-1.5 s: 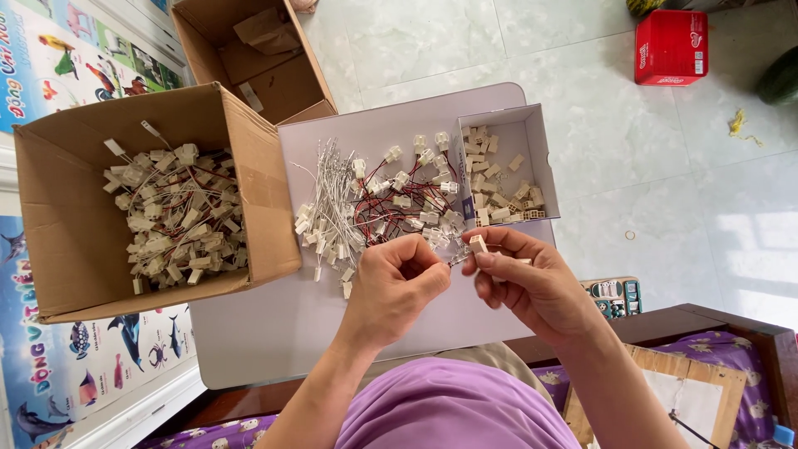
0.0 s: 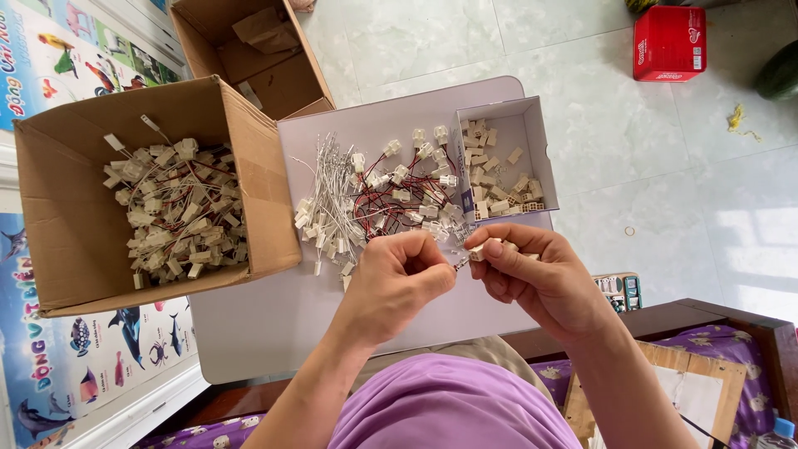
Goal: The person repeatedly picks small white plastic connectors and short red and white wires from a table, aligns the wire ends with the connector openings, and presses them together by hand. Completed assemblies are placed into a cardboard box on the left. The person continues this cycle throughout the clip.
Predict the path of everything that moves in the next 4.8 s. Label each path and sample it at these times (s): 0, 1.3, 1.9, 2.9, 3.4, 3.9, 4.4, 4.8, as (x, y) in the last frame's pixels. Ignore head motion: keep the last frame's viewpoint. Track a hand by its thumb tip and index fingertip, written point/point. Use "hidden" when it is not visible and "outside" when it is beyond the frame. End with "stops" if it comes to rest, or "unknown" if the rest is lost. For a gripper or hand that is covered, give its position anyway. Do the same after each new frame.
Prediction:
red and black wire with white plug: (460, 263) (465, 256) hidden (522, 281) (477, 262) (448, 260) (445, 275) (443, 286)
cream connector housing: (478, 253) (480, 245) (467, 258) (544, 271) (510, 261) (470, 249) (475, 249) (463, 268)
left hand: (448, 272)/(436, 284) (455, 267)/(443, 278) (453, 265)/(439, 276) (451, 247)/(453, 247) (477, 244)/(481, 236) (469, 261)/(463, 244) (469, 262)/(465, 245) (463, 277)/(456, 262)
right hand: (496, 243)/(472, 244) (502, 233)/(476, 234) (481, 248)/(462, 251) (552, 259)/(541, 263) (489, 242)/(475, 243) (487, 235)/(473, 242) (491, 235)/(493, 243) (474, 252)/(476, 262)

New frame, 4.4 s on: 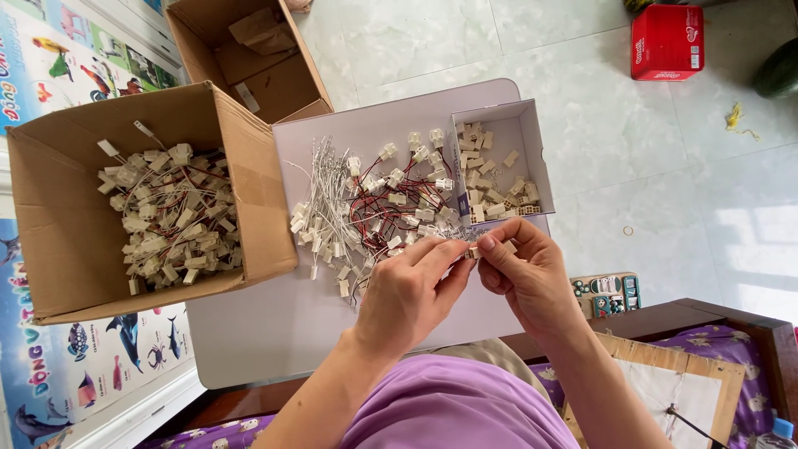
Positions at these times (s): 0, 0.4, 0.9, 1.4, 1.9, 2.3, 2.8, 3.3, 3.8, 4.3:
red and black wire with white plug: (444, 278) (442, 289) (440, 301) (365, 321) (382, 366) (423, 296) (431, 300) (430, 290) hidden hidden
cream connector housing: (474, 252) (462, 271) (463, 283) (386, 301) (411, 292) (440, 282) (446, 288) (451, 276) hidden hidden
white wire with small plug: hidden hidden hidden (338, 285) (352, 278) (372, 347) (359, 384) (346, 395) (359, 377) (385, 370)
left hand: (468, 265)/(464, 248) (462, 280)/(454, 265) (345, 277)/(336, 273) (363, 283)/(368, 276) (329, 237)/(343, 235) (399, 283)/(408, 292) (415, 292)/(420, 304) (419, 308)/(422, 323) (423, 292)/(425, 311) (450, 278)/(443, 298)
right hand: (490, 238)/(492, 245) (473, 254)/(475, 264) (461, 255)/(457, 275) (375, 280)/(368, 289) (378, 333)/(375, 336) (436, 256)/(426, 258) (441, 263)/(431, 266) (458, 249)/(446, 269) (437, 273)/(431, 274) (460, 255)/(450, 260)

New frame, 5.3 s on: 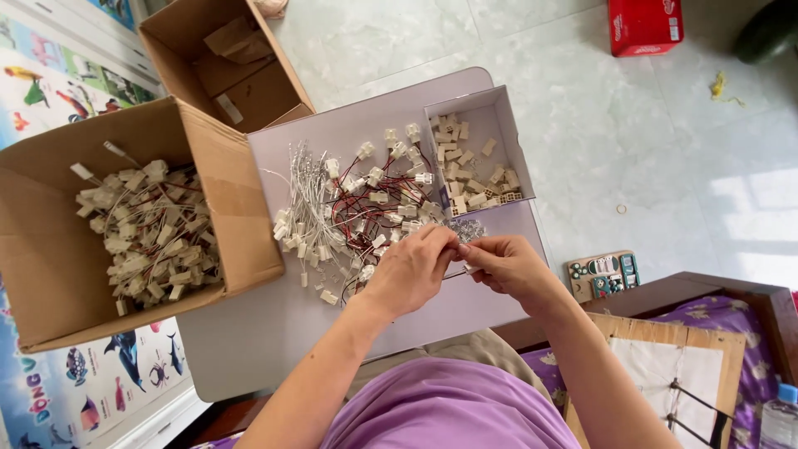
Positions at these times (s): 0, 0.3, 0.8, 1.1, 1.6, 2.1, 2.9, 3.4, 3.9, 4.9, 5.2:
red and black wire with white plug: (454, 274) (438, 274) (436, 296) (411, 296) (404, 288) (396, 279) (284, 226) hidden hidden hidden hidden
cream connector housing: hidden (461, 263) (459, 280) (442, 269) (459, 277) (446, 263) (300, 225) hidden hidden hidden hidden
white wire with small plug: (403, 281) (413, 259) (432, 259) (419, 243) (408, 275) (416, 264) hidden hidden hidden hidden hidden
red and black wire with white plug: hidden hidden hidden hidden hidden hidden hidden hidden (367, 248) (376, 257) (370, 284)
left hand: (453, 252)/(450, 245) (436, 250)/(429, 239) (430, 269)/(432, 247) (415, 252)/(419, 241) (423, 270)/(431, 246) (417, 274)/(424, 252) (282, 250)/(287, 236) (366, 256)/(362, 248) (363, 253)/(359, 245) (387, 266)/(397, 259) (352, 246)/(375, 238)
right hand: (465, 249)/(456, 257) (457, 238)/(445, 251) (450, 256)/(440, 270) (440, 246)/(430, 257) (448, 262)/(436, 261) (452, 236)/(442, 249) (434, 251)/(428, 255) (438, 239)/(430, 258) (407, 245)/(392, 269) (402, 271)/(404, 283) (388, 323)/(389, 313)

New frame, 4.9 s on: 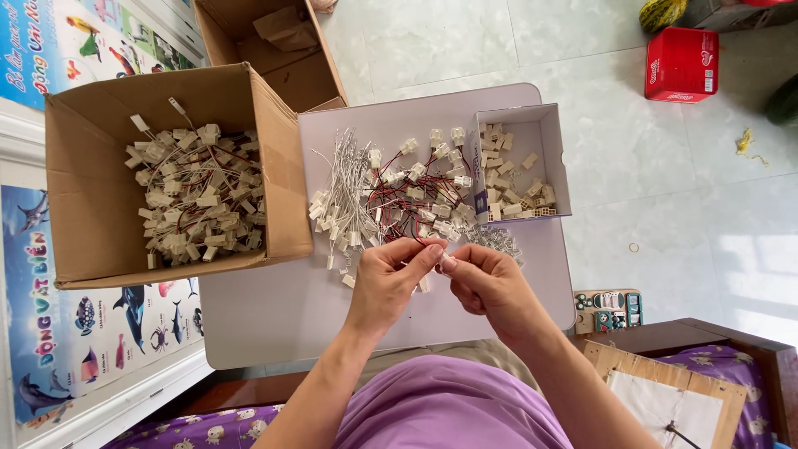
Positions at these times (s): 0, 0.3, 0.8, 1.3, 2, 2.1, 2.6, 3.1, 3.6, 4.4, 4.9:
red and black wire with white plug: (426, 242) (420, 266) (439, 310) (456, 269) (422, 336) (426, 336) (458, 264) (455, 267) (460, 277) (466, 279) (457, 265)
cream connector housing: hidden (467, 301) (508, 261) (510, 261) (506, 272) (502, 266) (510, 265) hidden hidden (519, 255) (516, 265)
left hand: (438, 251)/(446, 247) (414, 225)/(433, 222) (457, 278)/(480, 298) (461, 278)/(462, 295) (453, 295)/(462, 324) (459, 296)/(463, 327) (457, 273)/(475, 281) (456, 279)/(465, 289) (449, 291)/(454, 305) (457, 285)/(468, 302) (457, 265)/(468, 281)
right hand: (450, 259)/(448, 272) (430, 306)/(429, 298) (470, 256)/(455, 264) (466, 258)/(456, 259) (459, 274)/(447, 270) (454, 265)/(447, 268) (471, 249)/(457, 255) (476, 250)/(455, 258) (499, 254)/(475, 246) (500, 257)/(488, 236) (486, 261)/(476, 243)

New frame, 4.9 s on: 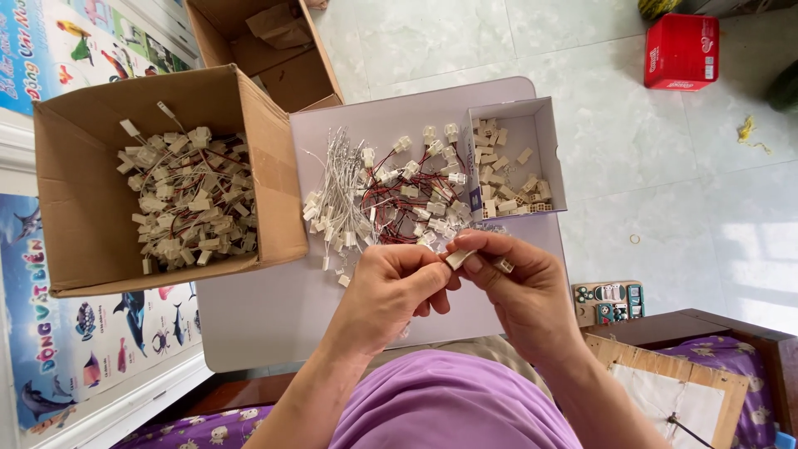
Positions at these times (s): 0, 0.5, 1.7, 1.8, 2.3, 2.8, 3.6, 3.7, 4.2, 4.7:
red and black wire with white plug: (444, 266) (452, 262) (510, 283) (498, 283) (479, 284) (467, 263) (450, 268) (448, 269) (439, 272) (412, 311)
cream connector housing: (458, 258) (464, 257) (531, 271) (519, 269) (502, 265) (488, 250) (485, 259) (478, 256) (459, 265) (418, 285)
cream connector housing: (504, 264) (518, 254) hidden hidden hidden hidden hidden hidden hidden hidden
left hand: (443, 266)/(454, 282) (445, 268)/(445, 284) (474, 241)/(469, 241) (472, 240)/(469, 242) (484, 246)/(486, 238) (487, 263)/(485, 242) (476, 271)/(481, 244) (477, 270)/(480, 247) (430, 265)/(433, 251) (333, 265)/(335, 273)
right hand: (473, 260)/(463, 243) (480, 249)/(462, 244) (534, 254)/(525, 268) (518, 252)/(510, 264) (498, 247)/(483, 252) (502, 233)/(500, 237) (502, 240)/(499, 251) (490, 238)/(489, 247) (463, 246)/(460, 256) (404, 263)/(398, 280)

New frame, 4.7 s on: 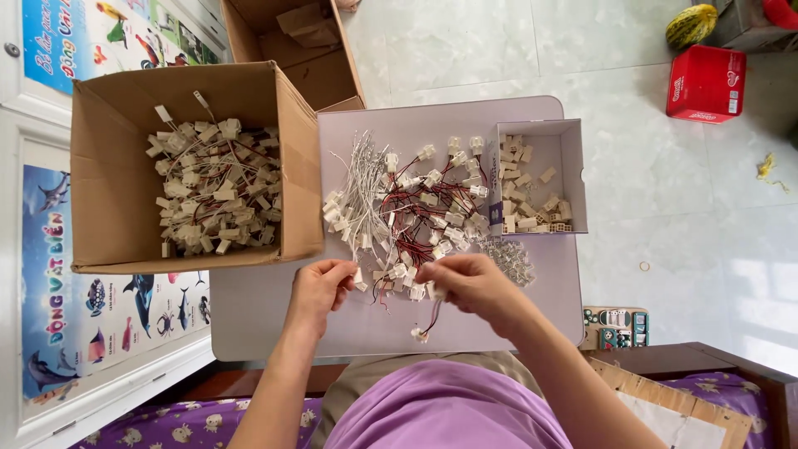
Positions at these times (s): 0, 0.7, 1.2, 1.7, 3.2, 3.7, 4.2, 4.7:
red and black wire with white plug: (431, 317) (419, 326) (442, 341) (449, 338) (487, 312) (486, 310) (467, 265) (472, 266)
cream connector housing: (439, 292) (420, 308) (441, 309) (451, 310) (502, 283) (503, 280) (496, 263) (489, 261)
white wire with small plug: (355, 256) (388, 252) (403, 257) (407, 255) (430, 318) (426, 318) (378, 358) (384, 352)
left hand: (352, 264)/(354, 272) (388, 270)/(399, 264) (343, 252)/(357, 251) (404, 272)/(416, 271) (463, 269)/(466, 273) (461, 271)/(468, 276) (466, 287)/(460, 295) (469, 282)/(461, 291)
right hand: (427, 268)/(420, 284) (400, 288)/(396, 296) (417, 289)/(420, 301) (425, 285)/(422, 296) (488, 243)/(476, 243) (489, 242)/(479, 244) (508, 234)/(493, 252) (487, 243)/(481, 244)

